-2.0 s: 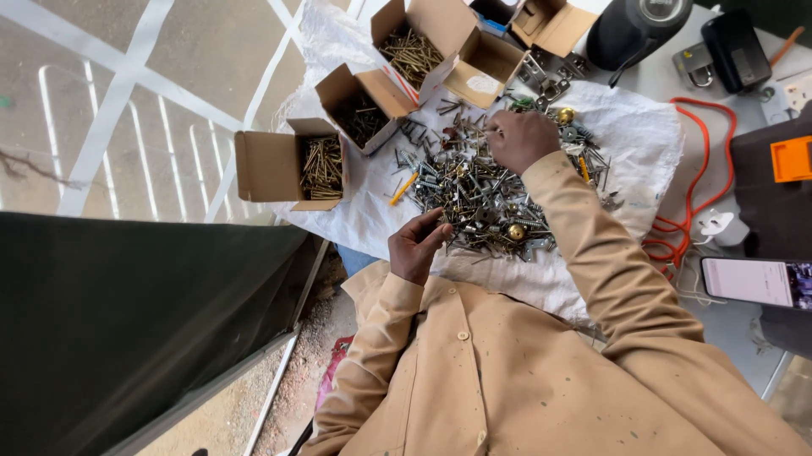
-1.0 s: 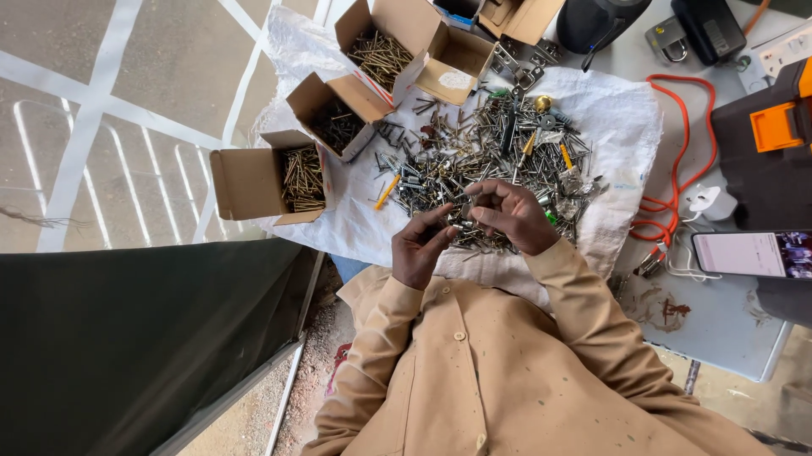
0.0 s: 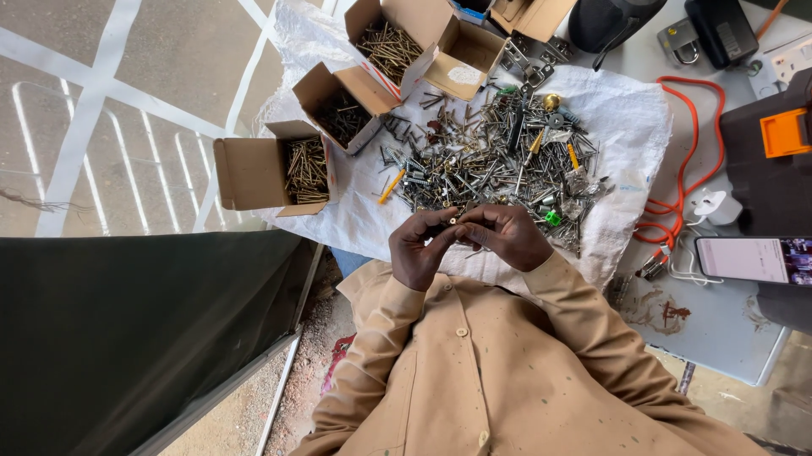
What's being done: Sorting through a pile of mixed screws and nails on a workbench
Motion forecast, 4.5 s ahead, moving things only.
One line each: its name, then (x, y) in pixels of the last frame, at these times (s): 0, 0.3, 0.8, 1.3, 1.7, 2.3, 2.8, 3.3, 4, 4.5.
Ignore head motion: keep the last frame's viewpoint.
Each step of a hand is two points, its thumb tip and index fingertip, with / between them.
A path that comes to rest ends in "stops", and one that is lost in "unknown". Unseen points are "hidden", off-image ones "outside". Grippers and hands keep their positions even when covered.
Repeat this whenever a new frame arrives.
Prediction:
bunch of gold screws: (453, 220) (454, 223) (454, 220) (442, 221) (438, 222) (416, 211) (427, 210) stops
left hand: (461, 227)/(450, 208) (465, 232)/(445, 208) (460, 228)/(447, 214) (448, 229)/(440, 211) (433, 216)/(442, 205) (409, 211)/(410, 204) (423, 209)/(423, 202) (432, 213)/(431, 206) (451, 212)/(444, 203) (442, 215)/(440, 206)
right hand: (461, 226)/(456, 223) (461, 233)/(460, 222) (458, 226)/(464, 213) (444, 233)/(442, 237) (445, 223)/(447, 228) (464, 154)/(467, 151) (491, 166)/(492, 159) (477, 186)/(473, 173) (451, 211)/(453, 205) (435, 226)/(436, 221)

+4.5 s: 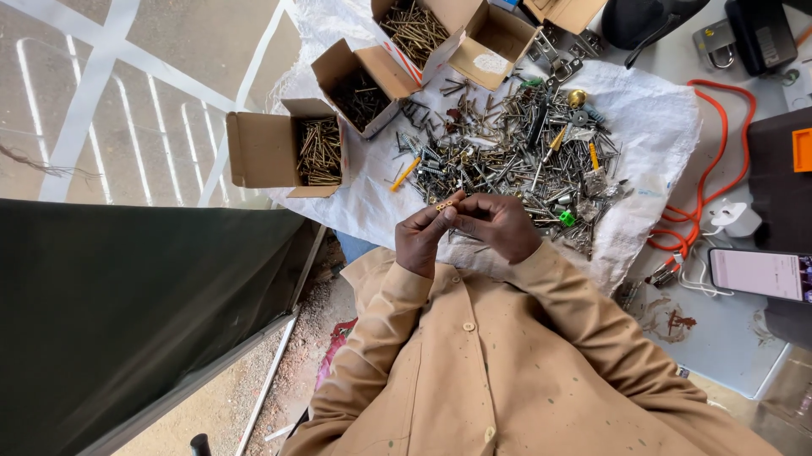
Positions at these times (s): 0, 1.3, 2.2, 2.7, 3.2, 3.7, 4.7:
bunch of gold screws: (444, 205) (432, 199) (429, 198) (443, 199) (445, 204) outside hidden
left hand: (457, 209)/(455, 199) (445, 202)/(443, 189) (433, 200)/(434, 189) (442, 205)/(444, 192) (441, 203)/(448, 191) (414, 205)/(420, 203) (415, 203)/(419, 201)
right hand: (449, 219)/(450, 214) (454, 188)/(452, 183) (434, 205)/(428, 199) (450, 210)/(442, 231) (446, 213)/(439, 225) (431, 1)/(437, 11) (505, 27)/(501, 50)

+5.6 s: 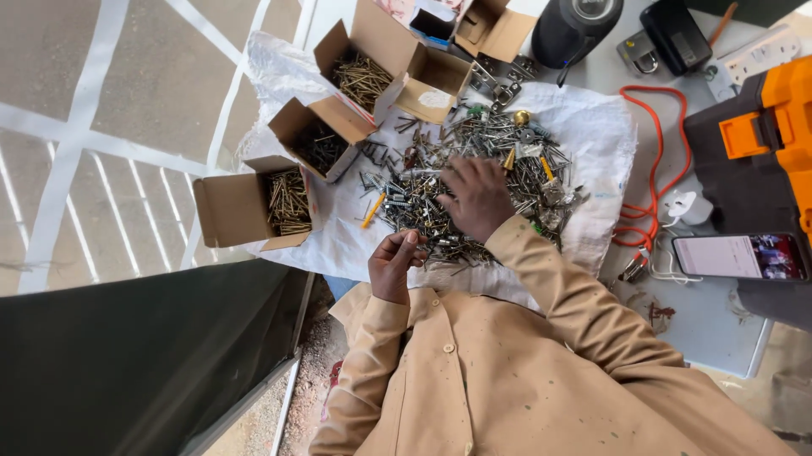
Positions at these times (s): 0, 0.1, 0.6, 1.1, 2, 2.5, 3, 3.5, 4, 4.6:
round brass knob: (489, 237) (489, 237) (489, 237) (489, 237) (492, 224) (493, 218) (494, 213) (494, 194) stops
left hand: (412, 234)/(415, 231) (419, 232)/(420, 229) (475, 256)/(468, 216) (457, 206)/(445, 169) (448, 227)/(449, 221) (481, 231)/(475, 192) (472, 211)/(470, 188) (419, 231)/(421, 221) (375, 310)/(378, 310) (428, 268)/(433, 265)
right hand: (437, 195)/(442, 172) (436, 208)/(438, 184) (503, 217)/(491, 206) (541, 213)/(532, 205) (486, 237)/(494, 219) (484, 230)/(492, 215) (490, 212)/(493, 198) (514, 239)/(519, 229) (483, 274)/(487, 275) (484, 265)/(486, 266)

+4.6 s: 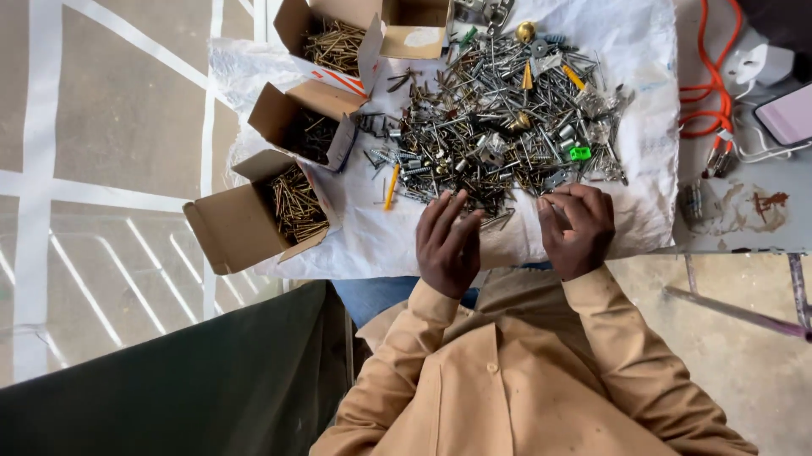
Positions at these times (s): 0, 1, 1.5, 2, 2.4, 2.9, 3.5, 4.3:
left hand: (478, 219)/(482, 211) (433, 200)/(434, 168) (498, 281)/(477, 258) (457, 273)/(466, 268) (462, 278)/(470, 276) (502, 218)/(472, 186) (459, 212)/(455, 189) (411, 253)/(421, 254)
right hand: (541, 197)/(544, 199) (547, 207)/(556, 211) (543, 275)/(559, 239) (566, 260)/(562, 255) (571, 276)/(572, 271) (549, 112)/(558, 79) (472, 189)/(465, 173) (440, 220)/(434, 210)

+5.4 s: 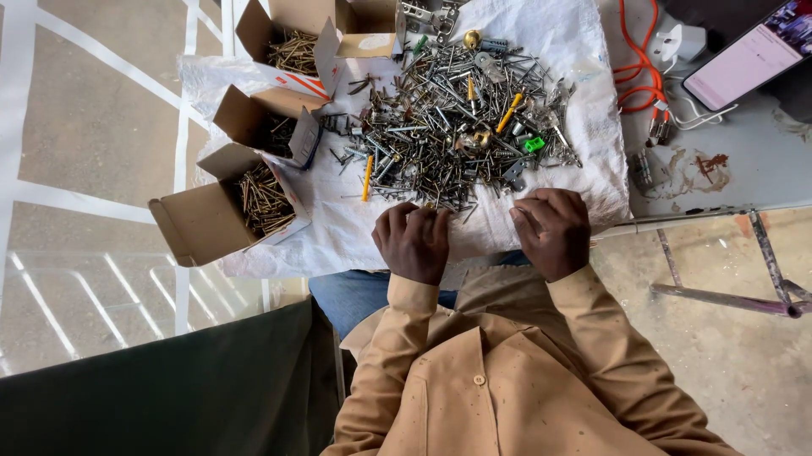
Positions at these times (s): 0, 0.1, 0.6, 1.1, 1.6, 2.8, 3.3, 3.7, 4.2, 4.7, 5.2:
bunch of small dark screws: hidden hidden hidden hidden (451, 203) (424, 203) (447, 199) (439, 207) (436, 205) (419, 207) (424, 207)
left hand: (446, 208)/(429, 214) (440, 208)/(427, 214) (397, 192)/(392, 188) (389, 214)/(400, 207) (449, 215)/(452, 201) (421, 203)/(415, 182) (450, 209)/(443, 206) (446, 210)/(436, 204) (436, 210)/(431, 200) (416, 207)/(414, 198) (428, 211)/(422, 202)
right hand: (514, 208)/(519, 205) (515, 201)/(517, 202) (510, 204)/(514, 203) (452, 205)/(453, 199) (458, 205)/(461, 202) (464, 197)/(462, 188) (458, 202)/(457, 198) (466, 188)/(465, 189) (447, 206)/(449, 203) (462, 208)/(468, 198) (473, 193)/(472, 189)

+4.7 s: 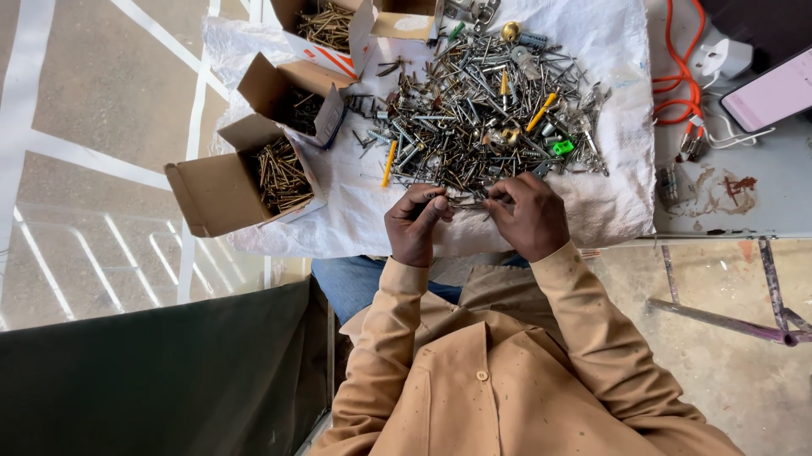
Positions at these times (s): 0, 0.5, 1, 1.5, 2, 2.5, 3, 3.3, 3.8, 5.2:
round brass knob: (509, 136) (509, 136) (509, 136) (509, 136) (509, 136) (509, 136) (509, 136) (509, 136) (508, 133) (544, 85)
bunch of small dark screws: (445, 198) (451, 198) (465, 203) (449, 204) (273, 86) hidden hidden hidden hidden hidden
left hand: (442, 198)/(440, 188) (455, 203)/(449, 193) (465, 207)/(461, 196) (455, 207)/(446, 192) (414, 192)/(423, 185) (423, 194)/(416, 185) (492, 206)/(482, 196) (464, 194)/(465, 194) (440, 187)/(442, 184) (440, 189)/(441, 186)
right hand: (486, 204)/(494, 194) (503, 189)/(502, 186) (468, 203)/(468, 198) (448, 205)/(445, 210) (285, 96)/(286, 86) (410, 176)/(405, 166) (535, 180)/(544, 160) (555, 166)/(562, 158) (507, 143)/(507, 122) (508, 128)/(502, 122)

